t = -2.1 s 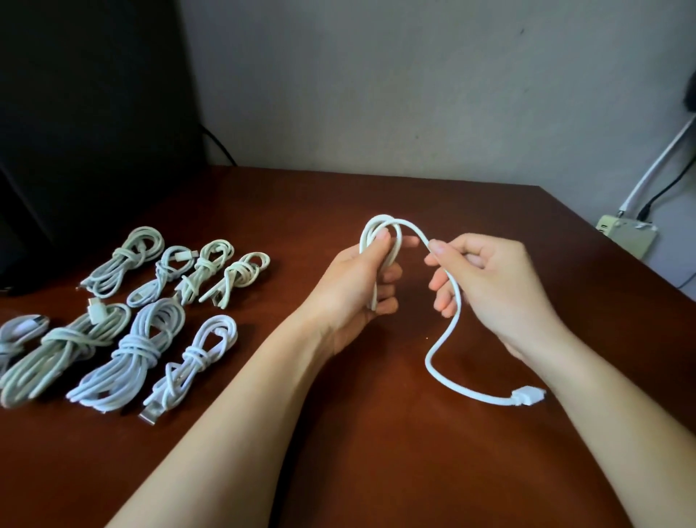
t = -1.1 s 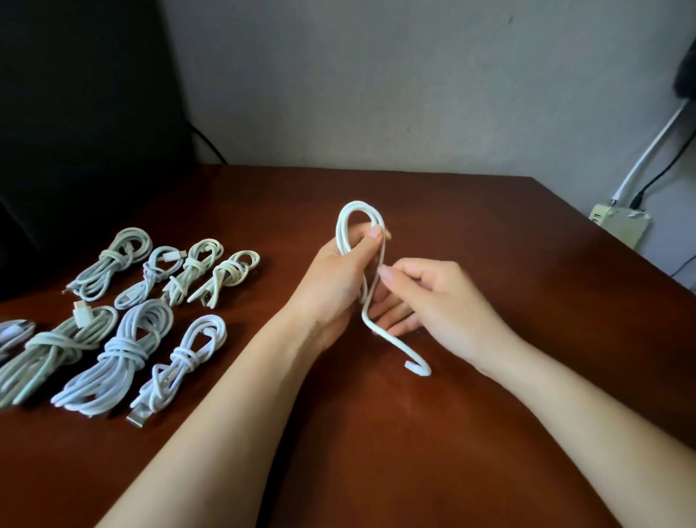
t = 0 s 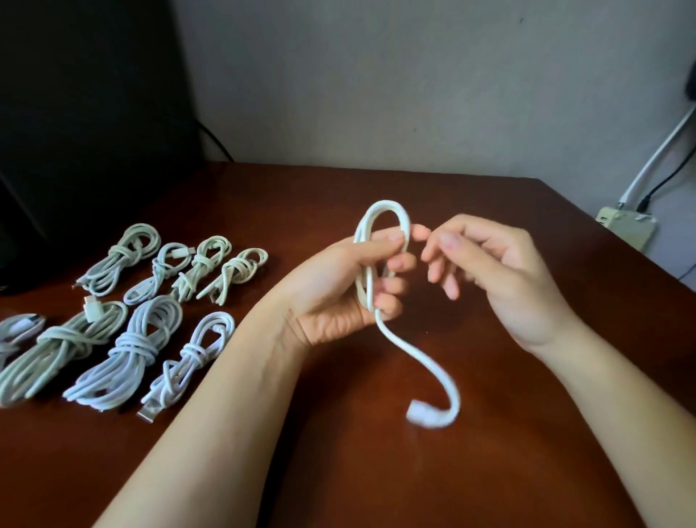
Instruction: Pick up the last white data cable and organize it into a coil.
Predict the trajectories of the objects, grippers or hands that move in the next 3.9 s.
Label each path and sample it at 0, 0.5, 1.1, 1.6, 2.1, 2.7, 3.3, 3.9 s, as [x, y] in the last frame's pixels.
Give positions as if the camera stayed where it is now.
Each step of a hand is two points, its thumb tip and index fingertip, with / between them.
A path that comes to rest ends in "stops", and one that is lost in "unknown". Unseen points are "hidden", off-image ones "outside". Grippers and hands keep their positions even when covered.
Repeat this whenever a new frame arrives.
white data cable: [376, 256] [420, 288] [425, 293] [437, 278] [478, 232] [414, 297] [461, 246] [464, 234]
left hand: [408, 240]/[427, 239] [455, 310]/[468, 315] [460, 329]/[456, 330] [469, 324]/[469, 292] [442, 279]/[441, 295] [385, 243]/[380, 263] [453, 267]/[474, 285] [454, 284]/[451, 309]
right hand: [437, 232]/[427, 262] [432, 237]/[432, 265] [414, 248]/[412, 279] [440, 222]/[436, 253] [514, 188]/[493, 221] [413, 251]/[414, 287] [463, 215]/[462, 240] [474, 210]/[467, 228]

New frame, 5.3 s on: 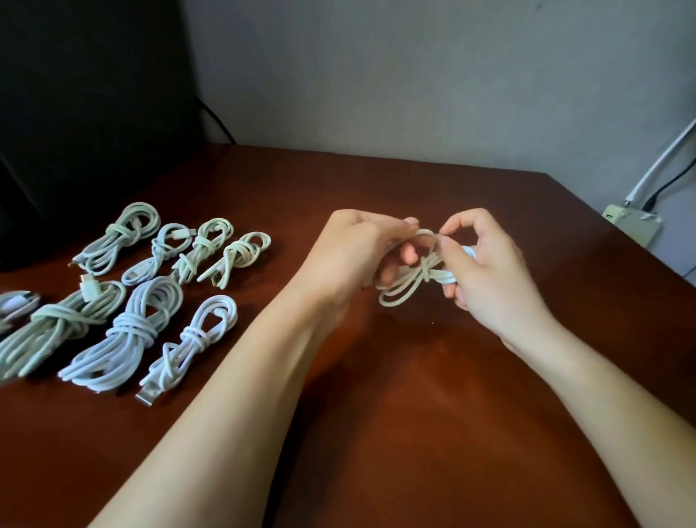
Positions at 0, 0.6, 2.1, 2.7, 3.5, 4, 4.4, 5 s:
white data cable: [428, 272] [466, 232] [426, 273] [433, 269] [420, 276] [420, 273] [429, 293] [429, 293]
left hand: [412, 225]/[423, 256] [461, 277]/[476, 266] [440, 241]/[437, 225] [436, 259]/[451, 229] [421, 268]/[439, 249] [418, 264]/[418, 242] [425, 278]/[436, 275] [426, 281]/[426, 278]
right hand: [438, 232]/[441, 236] [490, 205]/[485, 208] [434, 229]/[436, 222] [443, 235]/[426, 241] [430, 242]/[410, 261] [433, 243]/[420, 256] [429, 239]/[422, 284] [433, 247]/[427, 272]

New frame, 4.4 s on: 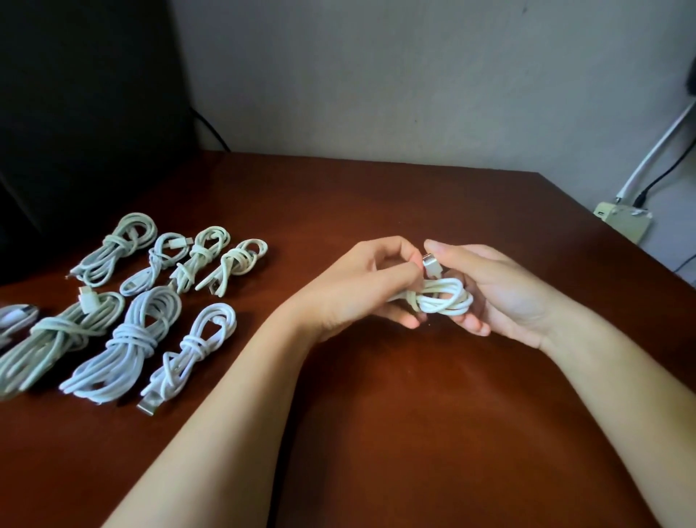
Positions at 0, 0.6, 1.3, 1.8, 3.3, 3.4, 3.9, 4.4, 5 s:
white data cable: [424, 295] [424, 295] [424, 276] [432, 259] [441, 265] [445, 265] [410, 227] [398, 236] [426, 251]
left hand: [419, 281]/[430, 277] [420, 284]/[421, 280] [414, 269]/[417, 249] [428, 249]/[439, 249] [430, 245]/[439, 257] [439, 255]/[445, 262] [397, 222]/[413, 232] [391, 235]/[404, 232] [411, 237]/[428, 236]
right hand: [422, 242]/[417, 287] [426, 250]/[421, 274] [435, 252]/[416, 248] [436, 243]/[432, 230] [438, 254]/[432, 244] [441, 260]/[437, 247] [419, 248]/[414, 247] [434, 234]/[435, 234] [426, 246]/[415, 222]

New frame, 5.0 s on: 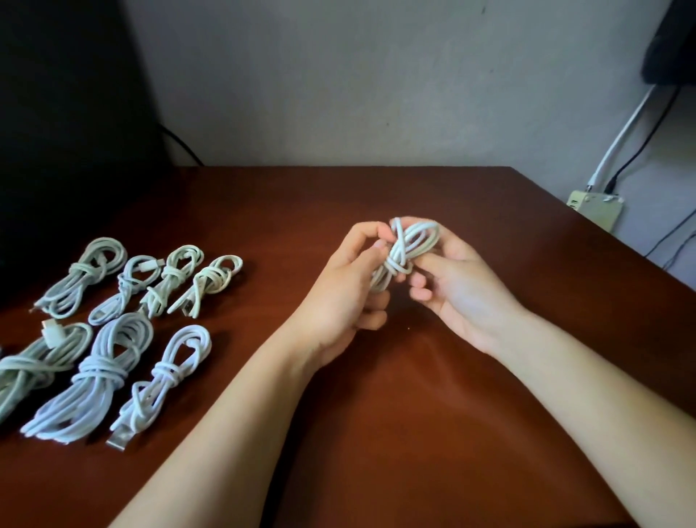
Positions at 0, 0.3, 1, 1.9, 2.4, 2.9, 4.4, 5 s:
white data cable: [399, 256] [396, 258] [405, 262] [359, 249] [352, 249] [362, 242] [391, 259] [388, 254]
left hand: [382, 242]/[398, 240] [387, 240]/[403, 250] [412, 263]/[406, 268] [365, 231]/[371, 244] [356, 225]/[361, 240] [362, 215]/[377, 234] [387, 245]/[398, 245] [371, 236]/[393, 226]
right hand: [399, 250]/[385, 227] [399, 255]/[389, 235] [401, 276]/[396, 254] [376, 261]/[374, 251] [393, 244]/[389, 237] [397, 249]/[394, 235] [399, 261]/[386, 242] [394, 257]/[373, 231]

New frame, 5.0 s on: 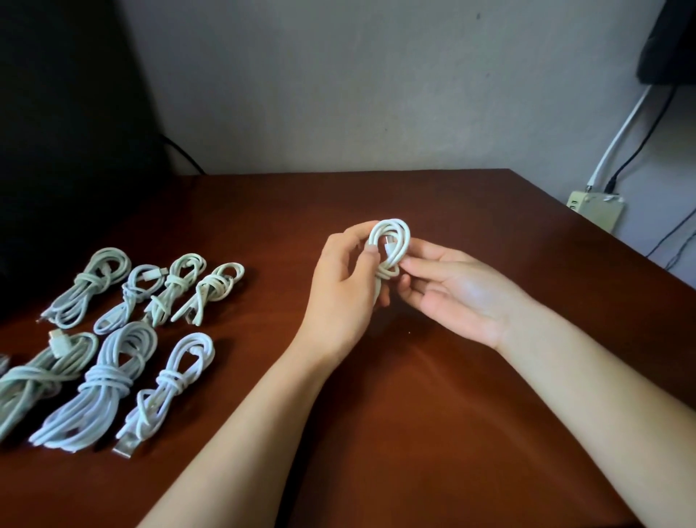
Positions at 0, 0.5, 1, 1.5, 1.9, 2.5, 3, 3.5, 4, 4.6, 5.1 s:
white data cable: [387, 259] [387, 260] [392, 257] [389, 264] [392, 272] [379, 274] [385, 275] [382, 277] [373, 284] [375, 285] [391, 281]
left hand: [370, 242]/[392, 231] [376, 242]/[408, 236] [394, 233]/[418, 254] [410, 261]/[408, 237] [391, 226]/[429, 286] [388, 224]/[417, 266] [397, 221]/[406, 293] [396, 229]/[407, 288] [393, 251]/[398, 278] [392, 245]/[386, 295] [391, 242]/[407, 296]
right hand: [393, 262]/[372, 237] [403, 259]/[382, 242] [407, 248]/[396, 228] [399, 242]/[388, 240] [403, 234]/[403, 220] [393, 240]/[387, 234] [404, 240]/[394, 250] [404, 241]/[397, 246] [400, 251]/[380, 249] [381, 253]/[387, 259] [403, 242]/[407, 247]

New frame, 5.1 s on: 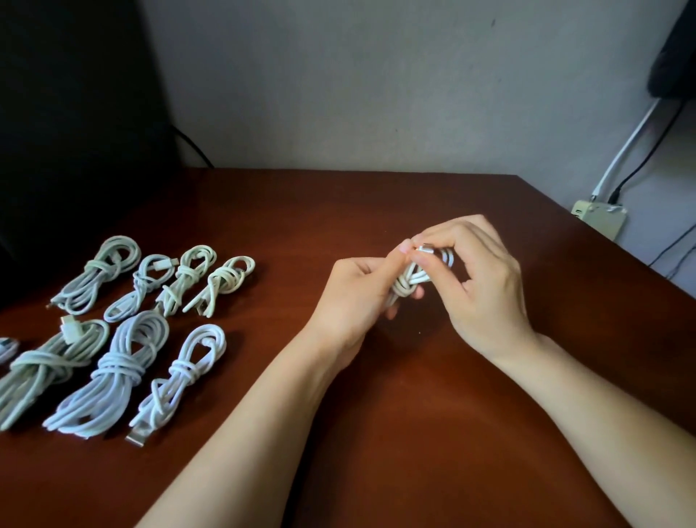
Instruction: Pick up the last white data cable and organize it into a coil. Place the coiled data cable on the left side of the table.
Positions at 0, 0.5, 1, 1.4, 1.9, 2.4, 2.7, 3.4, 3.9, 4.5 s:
white data cable: [409, 280] [414, 280] [420, 269] [418, 261] [433, 249] [359, 253] [289, 264] [270, 283] [269, 294] [269, 294]
left hand: [407, 242]/[420, 296] [414, 239]/[429, 294] [412, 236]/[427, 287] [430, 266]/[430, 294] [417, 285]/[406, 257] [366, 280]/[339, 263] [298, 298]/[265, 271] [278, 312]/[242, 284] [356, 441]/[332, 384] outside/[499, 494]
right hand: [420, 242]/[423, 247] [427, 232]/[438, 240] [429, 216]/[439, 229] [425, 234]/[422, 237] [453, 228]/[451, 224] [372, 246]/[370, 222] [287, 239]/[287, 225] [270, 262]/[268, 231] [351, 376]/[330, 325] outside

